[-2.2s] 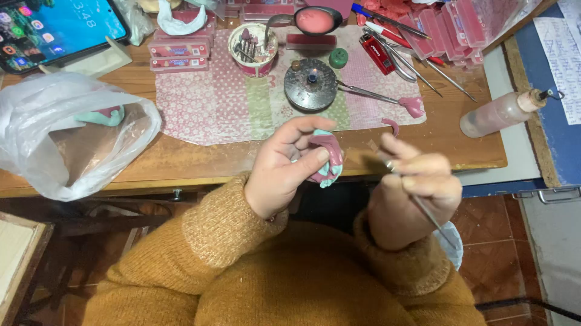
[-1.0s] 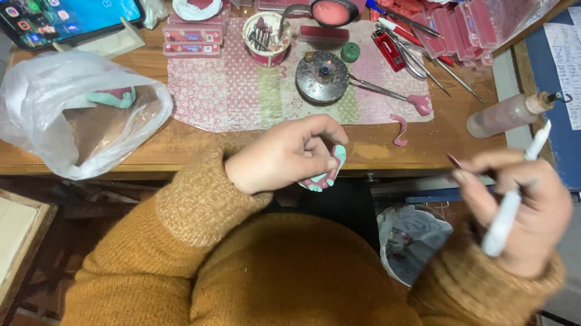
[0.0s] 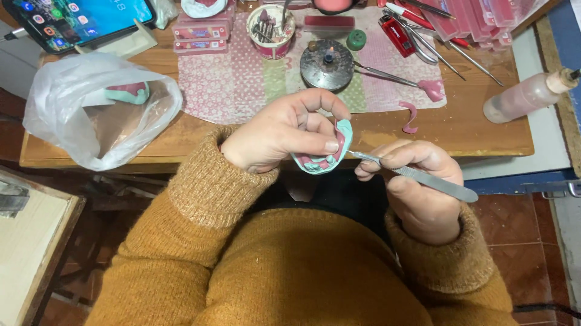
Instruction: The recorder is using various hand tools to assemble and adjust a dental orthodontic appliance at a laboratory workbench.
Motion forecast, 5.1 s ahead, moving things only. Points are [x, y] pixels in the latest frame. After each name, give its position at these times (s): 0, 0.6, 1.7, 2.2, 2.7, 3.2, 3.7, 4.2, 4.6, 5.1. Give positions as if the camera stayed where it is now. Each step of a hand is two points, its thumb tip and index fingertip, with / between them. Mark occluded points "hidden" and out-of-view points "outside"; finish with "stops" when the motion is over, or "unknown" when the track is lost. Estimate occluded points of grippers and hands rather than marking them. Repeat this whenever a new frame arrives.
teal dental model with pink wax: [329, 152] [323, 151] [328, 160] [329, 162] [331, 154] [351, 135] [357, 124] [357, 102] [355, 87] [358, 86]
metal scalpel: [418, 176] [414, 164] [421, 171] [424, 173] [481, 145] [400, 156] [414, 155] [478, 168] [533, 125] [399, 163]
plastic squeeze-bottle torch: [527, 98] [527, 98] [527, 98] [527, 98] [527, 98] [527, 98] [527, 98] [527, 98] [532, 96] [381, 130]
left hand: [335, 145]/[347, 120] [331, 145]/[343, 121] [336, 156]/[347, 135] [338, 160]/[349, 138] [334, 155]/[349, 127] [352, 134]/[356, 86] [368, 136]/[365, 75] [359, 116]/[356, 93] [351, 107]/[350, 78] [340, 105]/[341, 67]
right hand: [401, 179]/[390, 168] [376, 170]/[395, 158] [377, 179]/[397, 172] [373, 181]/[401, 176] [425, 148]/[424, 136] [357, 139]/[387, 130] [375, 129]/[407, 131] [465, 113]/[489, 132] [503, 103]/[549, 111] [357, 146]/[399, 138]

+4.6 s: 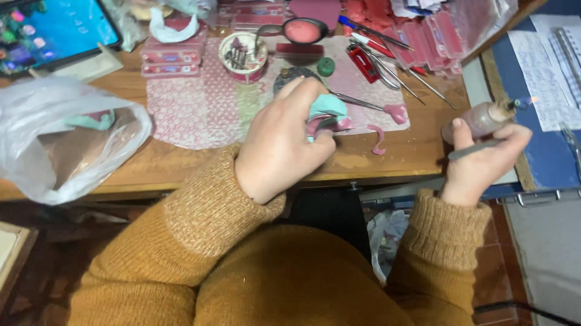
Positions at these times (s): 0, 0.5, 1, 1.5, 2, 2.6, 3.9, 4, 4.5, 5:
teal dental model with pink wax: [328, 114] [330, 114] [331, 113] [306, 111] [312, 110] [313, 115] [308, 117] [307, 116] [299, 111] [307, 121]
metal scalpel: [481, 147] [371, 183] [373, 186] [489, 145] [460, 170] [375, 178] [356, 169] [354, 168] [351, 173] [386, 159]
plastic squeeze-bottle torch: [478, 121] [350, 153] [353, 154] [487, 119] [483, 115] stops
left hand: [324, 132]/[322, 105] [314, 131]/[315, 97] [312, 131]/[314, 97] [319, 132]/[308, 104] [332, 132]/[315, 109] [325, 124]/[309, 103] [313, 126]/[302, 105] [313, 124]/[302, 106] [316, 125]/[304, 107] [326, 132]/[309, 117]
right hand: [455, 127]/[493, 135] [331, 167]/[369, 160] [336, 167]/[373, 169] [464, 131]/[497, 138] [478, 153]/[442, 149] [340, 147]/[349, 148] [326, 137]/[340, 150] [324, 138]/[340, 150] [326, 143]/[337, 151] [360, 136]/[363, 132]

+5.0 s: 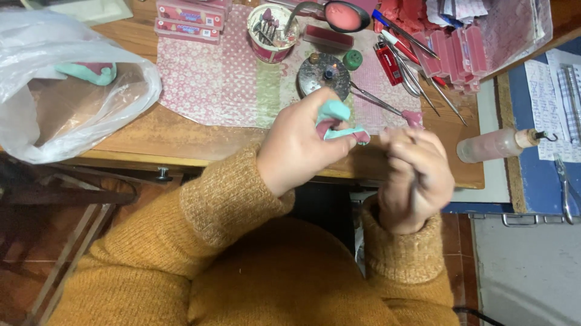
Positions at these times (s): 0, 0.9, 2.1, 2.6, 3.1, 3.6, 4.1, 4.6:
teal dental model with pink wax: [339, 123] [349, 144] [295, 142] [265, 116] [227, 90] [240, 95] [273, 122] [304, 144]
metal scalpel: [414, 179] outside [422, 123] [391, 102] [383, 99] stops
left hand: [357, 139]/[343, 119] [356, 162]/[352, 141] [310, 161]/[299, 135] [249, 92]/[260, 81] [196, 64]/[221, 59] [217, 65]/[235, 64] [255, 93]/[269, 84] [258, 110]/[303, 111]
right hand: [391, 150]/[397, 148] [490, 275]/[500, 299] [445, 127]/[442, 123] [422, 110]/[442, 95] [232, 201]/[235, 143] [394, 217]/[416, 208] [414, 137]/[425, 138] [372, 249]/[379, 228]

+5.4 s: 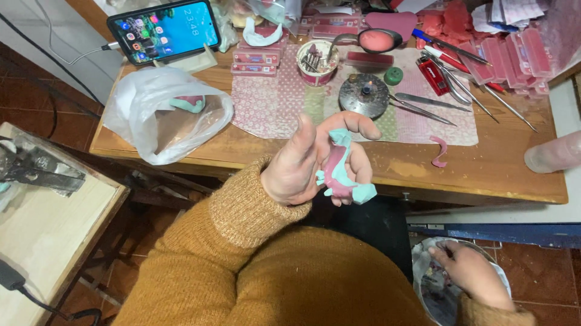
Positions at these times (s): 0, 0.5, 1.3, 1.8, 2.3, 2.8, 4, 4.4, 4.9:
teal dental model with pink wax: [342, 170] [393, 172] [363, 150] [344, 159] [344, 160] [331, 116] [303, 112] stops
curved pink wax strip: [441, 151] [441, 151] [441, 151] [441, 151] [441, 151] [441, 151] [371, 146] [371, 148] [365, 152]
left hand: [296, 114]/[369, 137] [373, 172]/[386, 143] [326, 138]/[358, 113] [338, 165]/[351, 147] [333, 167]/[339, 149] [328, 126]/[331, 110] [365, 144]/[361, 139] [372, 153]/[364, 146] [355, 148]/[344, 153]
right hand: [437, 250]/[447, 258] [424, 208]/[441, 171] [389, 145]/[396, 124] [365, 142]/[355, 137] [369, 148]/[360, 142] [319, 191]/[322, 159] [377, 152]/[393, 136] [383, 141]/[380, 139] [370, 153]/[373, 143]

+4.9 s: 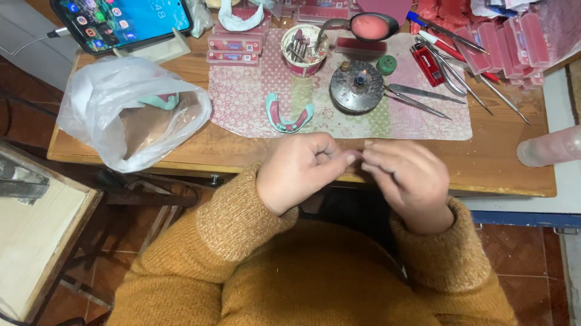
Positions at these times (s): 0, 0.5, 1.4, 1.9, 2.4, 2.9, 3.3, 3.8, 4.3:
curved pink wax strip: [357, 156] [372, 69] [383, 80] [375, 80] [373, 80] [380, 81] [388, 84] [384, 81] [372, 79]
left hand: [349, 158]/[336, 162] [331, 159]/[319, 157] [321, 164]/[311, 159] stops
right hand: [364, 162]/[368, 152] [387, 77]/[393, 69] [397, 84]/[404, 77] [388, 84]/[387, 83] [383, 81]/[377, 83] [391, 82]/[389, 86] [398, 87]/[399, 88] [396, 89]/[402, 91] [385, 86]/[389, 91]

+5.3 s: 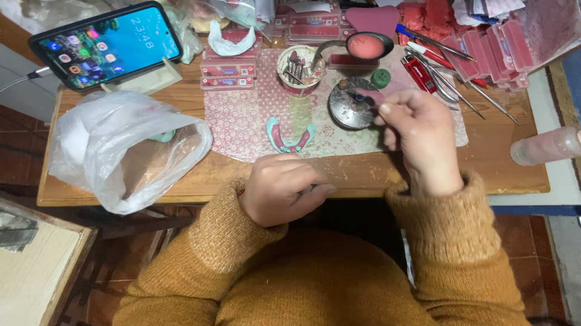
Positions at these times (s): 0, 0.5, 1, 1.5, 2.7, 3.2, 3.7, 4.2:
curved pink wax strip: [369, 94] [361, 171] [355, 192] [349, 182] [363, 190] [364, 179] [377, 198] [314, 207]
left hand: [330, 189]/[322, 186] [347, 174]/[349, 168] [347, 202]/[342, 194] [352, 192]/[350, 171] [361, 187]/[355, 185] [379, 191]/[381, 184] [363, 197]/[365, 190] [301, 213]/[297, 208]
right hand: [384, 105]/[382, 107] [378, 180]/[378, 178] [367, 197]/[368, 193] [371, 190]/[375, 192] [368, 193]/[371, 191] [482, 260]/[490, 249] [381, 211]/[380, 187] [326, 214]/[329, 207]

